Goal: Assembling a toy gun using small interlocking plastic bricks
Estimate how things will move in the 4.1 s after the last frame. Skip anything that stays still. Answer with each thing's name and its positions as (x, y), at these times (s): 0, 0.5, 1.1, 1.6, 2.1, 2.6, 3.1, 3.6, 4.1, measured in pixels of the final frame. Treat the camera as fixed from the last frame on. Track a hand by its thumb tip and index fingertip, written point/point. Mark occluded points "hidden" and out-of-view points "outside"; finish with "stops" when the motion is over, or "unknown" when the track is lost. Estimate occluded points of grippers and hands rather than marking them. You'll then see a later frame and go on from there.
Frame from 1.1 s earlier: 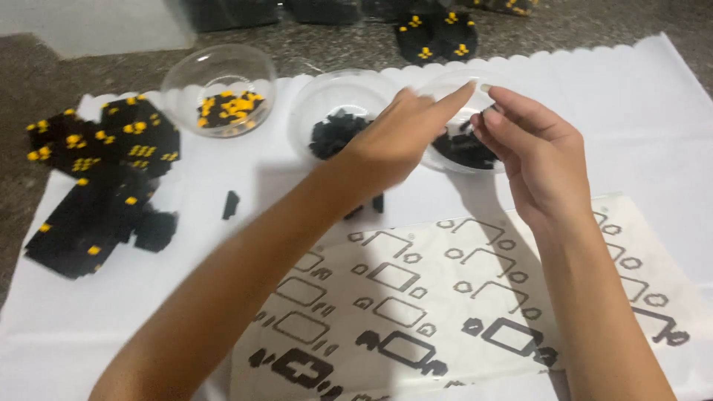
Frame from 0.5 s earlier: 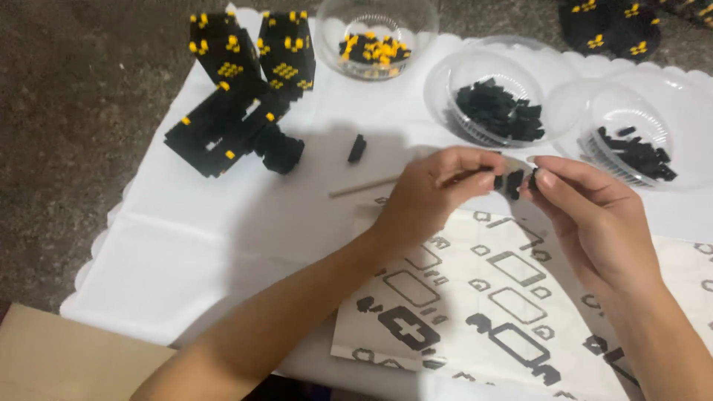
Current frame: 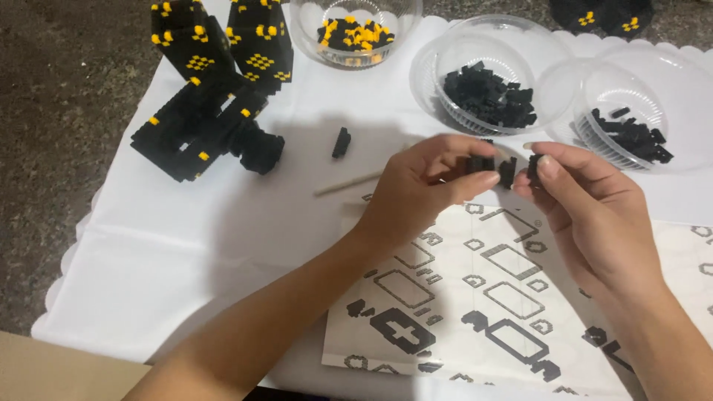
small black brick assembly: (535, 168) (515, 168) (512, 172) (509, 172) (511, 173) (507, 177) (507, 174) (505, 176) (502, 178)
tiny black brick: (475, 165) (439, 143) (456, 156) (471, 167) (492, 170) (493, 170) hidden hidden hidden
left hand: (490, 179)/(495, 156) (453, 148)/(471, 124) (477, 165)/(467, 161) (485, 178)/(496, 164) (487, 181)/(494, 157) (492, 190)/(489, 160) (493, 188)/(484, 164) (491, 180)/(481, 162) (488, 178)/(477, 158)
right hand: (542, 167)/(535, 152) (526, 172)/(519, 152) (518, 183)/(510, 161) (516, 185)/(514, 160) (513, 193)/(522, 162) (506, 197)/(518, 167) (506, 198)/(518, 165) (517, 188)/(515, 162) (513, 191)/(513, 165)

